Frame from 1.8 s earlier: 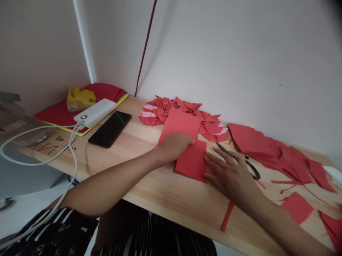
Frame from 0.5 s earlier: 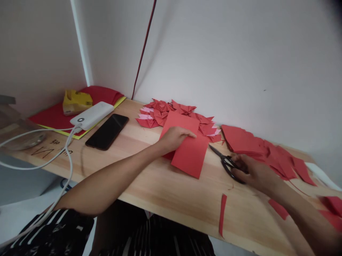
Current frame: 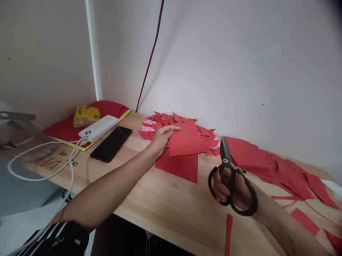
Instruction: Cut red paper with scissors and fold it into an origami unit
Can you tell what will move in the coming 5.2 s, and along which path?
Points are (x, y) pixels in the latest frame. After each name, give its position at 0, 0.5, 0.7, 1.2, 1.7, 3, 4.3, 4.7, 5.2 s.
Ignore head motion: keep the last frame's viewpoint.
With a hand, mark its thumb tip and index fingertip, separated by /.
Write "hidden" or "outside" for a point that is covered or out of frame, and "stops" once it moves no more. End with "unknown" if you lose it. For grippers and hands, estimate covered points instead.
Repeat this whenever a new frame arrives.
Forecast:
black scissors: (230, 178) (220, 190) (220, 195) (221, 191) (224, 188) (226, 186) (228, 184) stops
small folded red paper: (186, 139) (185, 137) (186, 139) (187, 141) (192, 143) (193, 144) (199, 144) stops
left hand: (174, 132)/(179, 130) (172, 131)/(176, 128) (173, 132)/(178, 129) (174, 133)/(179, 131) (180, 134)/(184, 131) (180, 133)/(184, 131) (193, 143)/(194, 135) stops
right hand: (237, 174)/(222, 184) (233, 183)/(203, 197) (231, 181)/(201, 203) (235, 178)/(202, 199) (243, 176)/(206, 194) (233, 175)/(213, 195) (243, 176)/(210, 189) (239, 172)/(215, 190) (238, 173)/(213, 190)

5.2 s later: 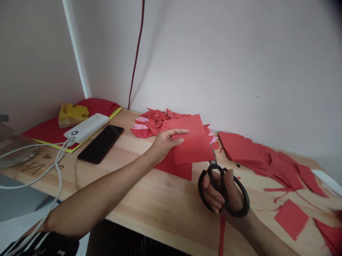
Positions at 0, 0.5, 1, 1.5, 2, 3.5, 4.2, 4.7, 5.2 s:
black scissors: (220, 181) (223, 178) (225, 179) (224, 180) (225, 179) (227, 176) (228, 175) (228, 179) (225, 179)
small folded red paper: (192, 140) (195, 144) (195, 144) (196, 146) (196, 147) (198, 149) stops
left hand: (185, 140)/(188, 132) (189, 144)/(192, 137) (189, 145)/(192, 137) (191, 147)/(194, 139) (191, 148)/(194, 139) (191, 149)/(194, 141) (191, 150)/(195, 142) stops
right hand: (231, 169)/(205, 187) (234, 165)/(205, 183) (232, 165)/(210, 186) (237, 169)/(205, 184) (233, 167)/(204, 182) (237, 164)/(204, 180) (237, 164)/(208, 183) (235, 167)/(210, 186) (233, 172)/(203, 184)

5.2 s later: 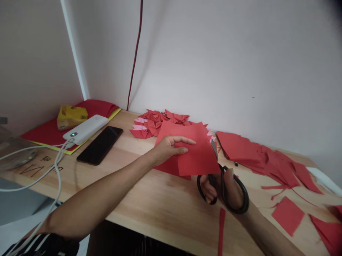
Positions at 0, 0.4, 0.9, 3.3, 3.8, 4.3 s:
small folded red paper: (197, 151) (198, 154) (198, 154) (197, 161) (197, 163) (198, 165)
left hand: (190, 152)/(194, 144) (191, 155)/(196, 148) (191, 155)/(195, 148) (192, 160)/(198, 154) (191, 161)/(198, 157) (192, 162)/(199, 158)
right hand: (231, 170)/(202, 183) (231, 168)/(211, 190) (229, 168)/(206, 185) unknown

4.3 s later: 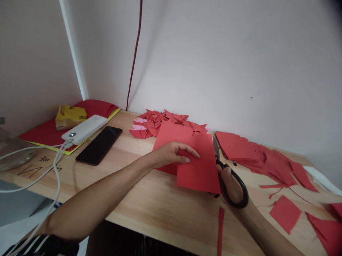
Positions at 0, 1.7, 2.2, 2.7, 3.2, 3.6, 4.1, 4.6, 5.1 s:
black scissors: (224, 173) hidden (224, 172) (229, 169) (226, 162) (231, 161) (268, 145) (244, 152) (232, 155)
small folded red paper: (198, 164) (198, 167) (198, 168) (196, 178) (196, 166) (196, 159) (189, 151) (191, 153) (200, 149)
red paper square: hidden hidden hidden hidden hidden (207, 159) (239, 144) (228, 142) (228, 142)
left hand: (192, 162)/(199, 158) (192, 165)/(199, 162) (193, 166)/(200, 163) (192, 174)/(201, 172) (191, 163)/(198, 160) (191, 159)/(196, 154) (186, 149)/(189, 147) (188, 151)/(190, 149) (188, 150)/(192, 147)

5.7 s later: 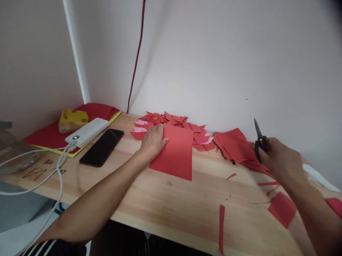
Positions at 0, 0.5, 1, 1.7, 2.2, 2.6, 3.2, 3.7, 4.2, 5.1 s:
black scissors: (261, 142) (222, 167) (230, 170) (243, 175) hidden hidden hidden hidden hidden hidden
large red paper sheet: (174, 151) (175, 152) (188, 152) (198, 148) (204, 148) (204, 148) (204, 147) (203, 148) stops
left hand: (167, 139)/(165, 130) (164, 142)/(166, 126) (175, 140)/(176, 134) (187, 151)/(189, 142) (187, 137)/(195, 142) (197, 156)/(183, 127) (192, 149)/(191, 152) (189, 149)/(184, 152) (189, 148)/(184, 150) (188, 145)/(179, 148)
right hand: (253, 145)/(261, 149) (225, 171)/(227, 170) (212, 161)/(205, 143) (210, 160)/(210, 168) (213, 155)/(216, 166) (214, 156)/(218, 167) (214, 155)/(214, 163) (213, 155)/(213, 162) (212, 155)/(212, 163) (212, 156)/(212, 165)

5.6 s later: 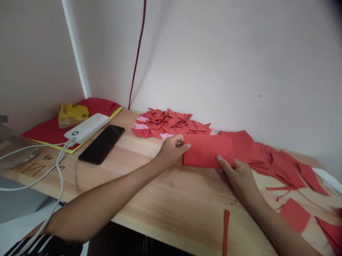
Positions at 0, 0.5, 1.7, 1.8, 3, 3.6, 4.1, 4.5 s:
large red paper sheet: (208, 151) (208, 151) (207, 154) (207, 154) (208, 154) (207, 155) (208, 158) (208, 161)
left hand: (192, 146)/(183, 148) (192, 146)/(187, 147) (193, 152)/(194, 151) (192, 152)/(194, 150) (191, 147)/(194, 141) (190, 147)/(195, 146) (191, 150)/(196, 151) (192, 153)/(195, 154)

